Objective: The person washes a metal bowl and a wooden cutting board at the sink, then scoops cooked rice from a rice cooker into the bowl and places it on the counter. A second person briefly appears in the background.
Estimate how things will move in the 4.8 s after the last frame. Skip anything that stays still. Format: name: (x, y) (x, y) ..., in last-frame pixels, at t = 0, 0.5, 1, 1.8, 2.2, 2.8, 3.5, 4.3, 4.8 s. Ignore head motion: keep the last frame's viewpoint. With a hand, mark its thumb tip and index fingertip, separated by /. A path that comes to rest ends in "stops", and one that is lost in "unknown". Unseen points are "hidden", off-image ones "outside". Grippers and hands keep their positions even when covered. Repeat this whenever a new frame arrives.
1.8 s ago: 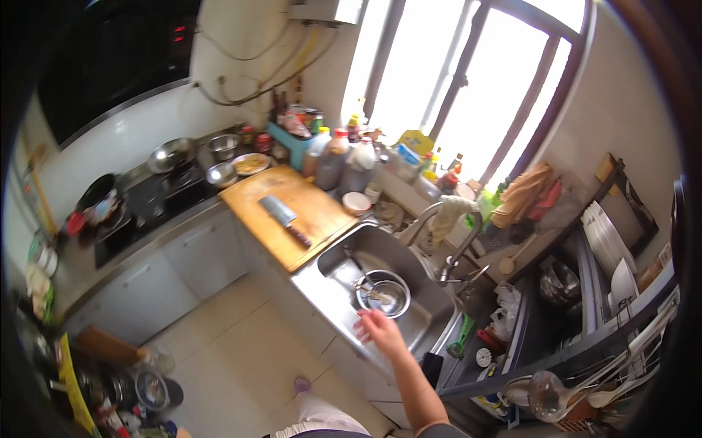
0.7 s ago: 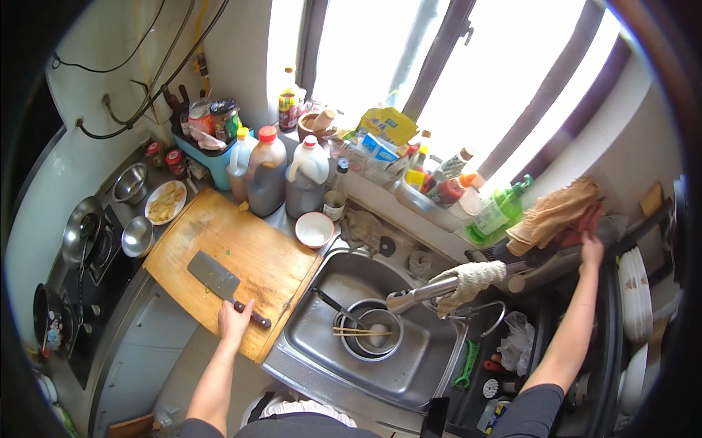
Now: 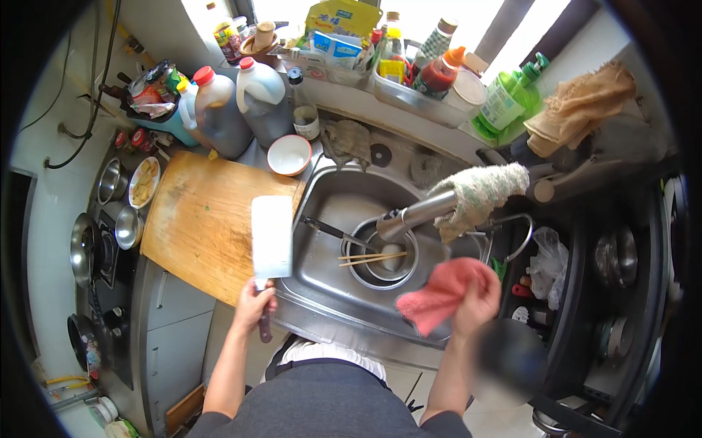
cleaver with dark handle: (271, 254) (372, 255) (365, 254) (365, 244) (369, 251) (386, 237) (359, 241) (346, 256) (344, 262)
pink dishcloth: (448, 292) (458, 239) (415, 230) (353, 254) (421, 253) (352, 238) (463, 232) (400, 256) (379, 257)
metal faucet handle: hidden (472, 221) (465, 230) (465, 230) (465, 230) (465, 230) (464, 222) (459, 228) (459, 228)
left hand: (272, 285)/(270, 283) (356, 273)/(355, 274) (351, 273)/(350, 273) (351, 276)/(347, 277) (337, 277)/(343, 267) (337, 259)/(341, 255) (328, 270)/(333, 259) (329, 277)/(333, 283) (334, 284)/(333, 289)
right hand: (477, 274)/(487, 264) (468, 236)/(467, 233) (434, 211)/(442, 201) (361, 268)/(359, 257) (418, 251)/(419, 244) (361, 247)/(361, 237) (463, 230)/(482, 234) (400, 239)/(397, 244) (373, 247)/(372, 247)

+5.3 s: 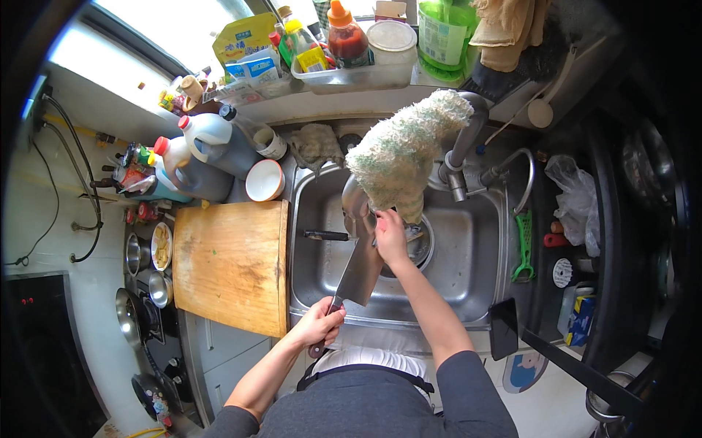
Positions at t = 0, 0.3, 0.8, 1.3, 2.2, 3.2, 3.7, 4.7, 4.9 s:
cleaver with dark handle: (354, 279) (365, 268) (369, 291) (281, 298) (128, 195) (115, 179) hidden hidden hidden
pink dishcloth: (380, 232) (401, 250) (412, 238) (351, 235) (286, 277) (312, 294) (317, 304) (221, 284) (266, 251)
wooden cutting board: (230, 266) (230, 266) (230, 266) (230, 266) (230, 266) (231, 259) (237, 267) (276, 272) (270, 270)
left hand: (346, 311)/(342, 313) (349, 300)/(344, 308) (342, 323)/(340, 327) (241, 336)/(245, 336) (118, 212)/(118, 214) (188, 257)/(179, 257) (194, 255)/(184, 260) (209, 319)/(223, 323) (204, 317)/(218, 320)
right hand: (378, 225)/(381, 213) (394, 229)/(373, 225) (423, 231)/(404, 219) (346, 236)/(351, 219) (280, 272)/(291, 257) (303, 277)/(312, 270) (310, 292)/(326, 282) (220, 302)/(214, 289) (265, 261)/(262, 248)

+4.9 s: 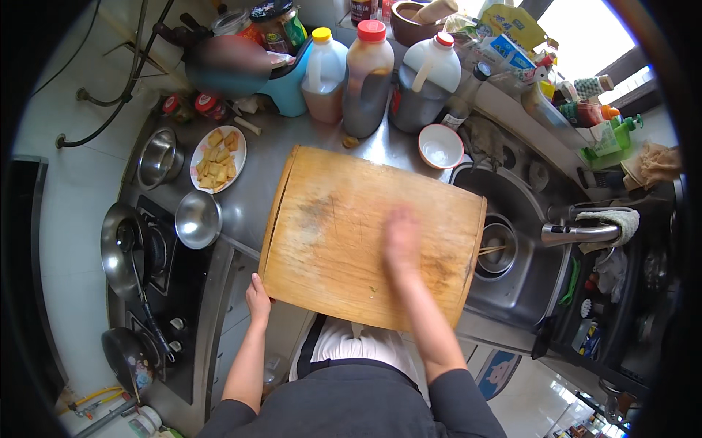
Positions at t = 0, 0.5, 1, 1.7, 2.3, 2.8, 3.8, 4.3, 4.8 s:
pink dishcloth: (400, 218) (389, 200) (341, 170) (307, 283) (441, 266) (507, 280) (509, 260) (507, 235) (498, 236)
metal faucet handle: hidden hidden hidden hidden hidden hidden (571, 237) (555, 228) (548, 227)
left hand: (255, 273)/(267, 279) (257, 273)/(270, 281) (256, 276)/(270, 283) (253, 271)/(267, 279) (254, 270)/(269, 279) (256, 270)/(272, 278) (504, 245)/(509, 243) (508, 208)/(508, 212) (500, 206)/(499, 213)
right hand: (393, 228)/(395, 212) (383, 205)/(383, 204) (345, 180)/(343, 177) (297, 296)/(292, 278) (431, 269)/(435, 256) (494, 275)/(498, 271) (526, 249)/(527, 238) (552, 235)/(567, 229) (505, 230)/(503, 222)

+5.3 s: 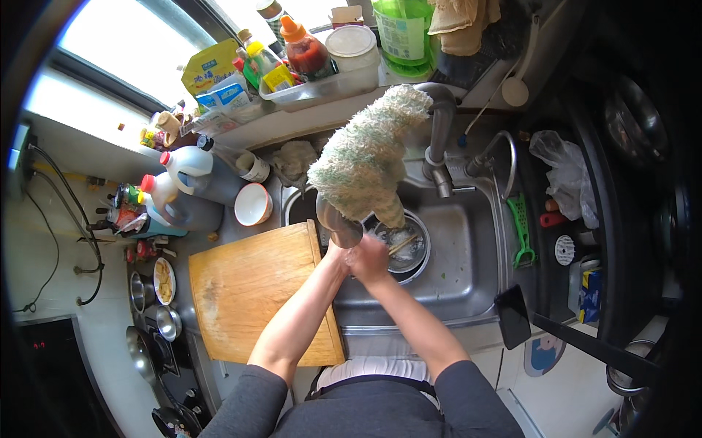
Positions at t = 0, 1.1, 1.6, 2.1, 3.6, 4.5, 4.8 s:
pink dishcloth: (353, 254) hidden (365, 240) (391, 243) hidden hidden hidden
large stainless steel bowl: (140, 290) (140, 290) (140, 290) (140, 290) (142, 293) (290, 288) (350, 265)
metal faucet handle: (444, 185) (444, 185) (459, 191) hidden hidden hidden hidden
left hand: (349, 221)/(360, 223) (359, 226)/(370, 231) (351, 216)/(365, 214) (387, 223)/(393, 228) (153, 302)/(157, 301) (280, 308)/(285, 296) (333, 287)/(334, 271)
right hand: (343, 242)/(348, 228) (358, 230)/(357, 224) (445, 200)/(475, 194) (414, 219)/(434, 199) (374, 262)/(369, 274) (455, 203)/(463, 182) (458, 209)/(465, 185)

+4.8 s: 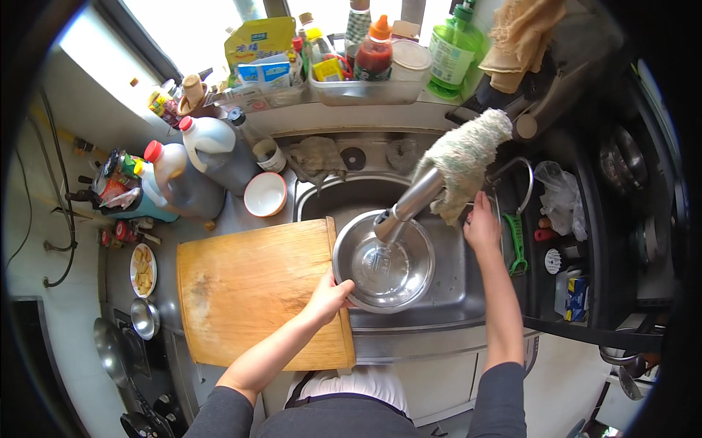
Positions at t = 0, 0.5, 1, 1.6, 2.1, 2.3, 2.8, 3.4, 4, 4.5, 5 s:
pink dishcloth: hidden (402, 228) hidden hidden hidden hidden (391, 265) (465, 207) (406, 278) (409, 249) (414, 255)
large stainless steel bowl: (384, 261) (396, 249) (401, 249) (404, 247) (394, 246) (391, 246) (392, 260) (385, 259) (427, 250) (400, 284) (400, 306)
left hand: (355, 284)/(355, 268) (363, 269)/(358, 246) (362, 259)/(357, 230) (360, 234)/(361, 214) (357, 253)/(357, 226) (359, 252)/(355, 224) (358, 258)/(359, 244) (354, 262)/(353, 251) (381, 269)/(405, 248) (356, 301)/(374, 293) (355, 315)/(375, 317)
right hand: (470, 220)/(478, 200) (379, 239)/(389, 227) (383, 229)/(379, 220) (362, 295)/(358, 261) (374, 284)/(369, 276) (384, 282)/(382, 277) (398, 276)/(388, 272) (455, 205)/(475, 198) (422, 250)/(406, 248) (405, 237)/(401, 246) (421, 241)/(412, 239)

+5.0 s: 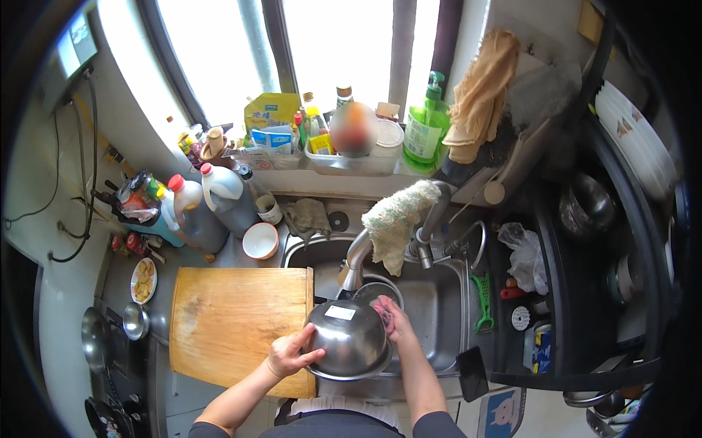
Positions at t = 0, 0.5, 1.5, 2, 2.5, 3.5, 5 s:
pink dishcloth: (384, 312) (386, 311) (405, 331) (357, 328) (353, 330) (363, 351) (390, 397)
large stainless steel bowl: (346, 339) (332, 339) (365, 335) (364, 338) (362, 335) (380, 337) (415, 365)
left hand: (314, 348)/(327, 349) (306, 352)/(312, 352) (337, 351)/(337, 333) (333, 350)/(333, 330) (326, 346)/(329, 322) (349, 336)/(354, 302) (379, 354)/(391, 327)
right hand: (390, 300)/(384, 298) (384, 299)/(385, 299) (392, 333)/(401, 323) (358, 325)/(360, 320) (354, 329)/(361, 324) (361, 363)/(357, 350) (382, 418)/(386, 403)

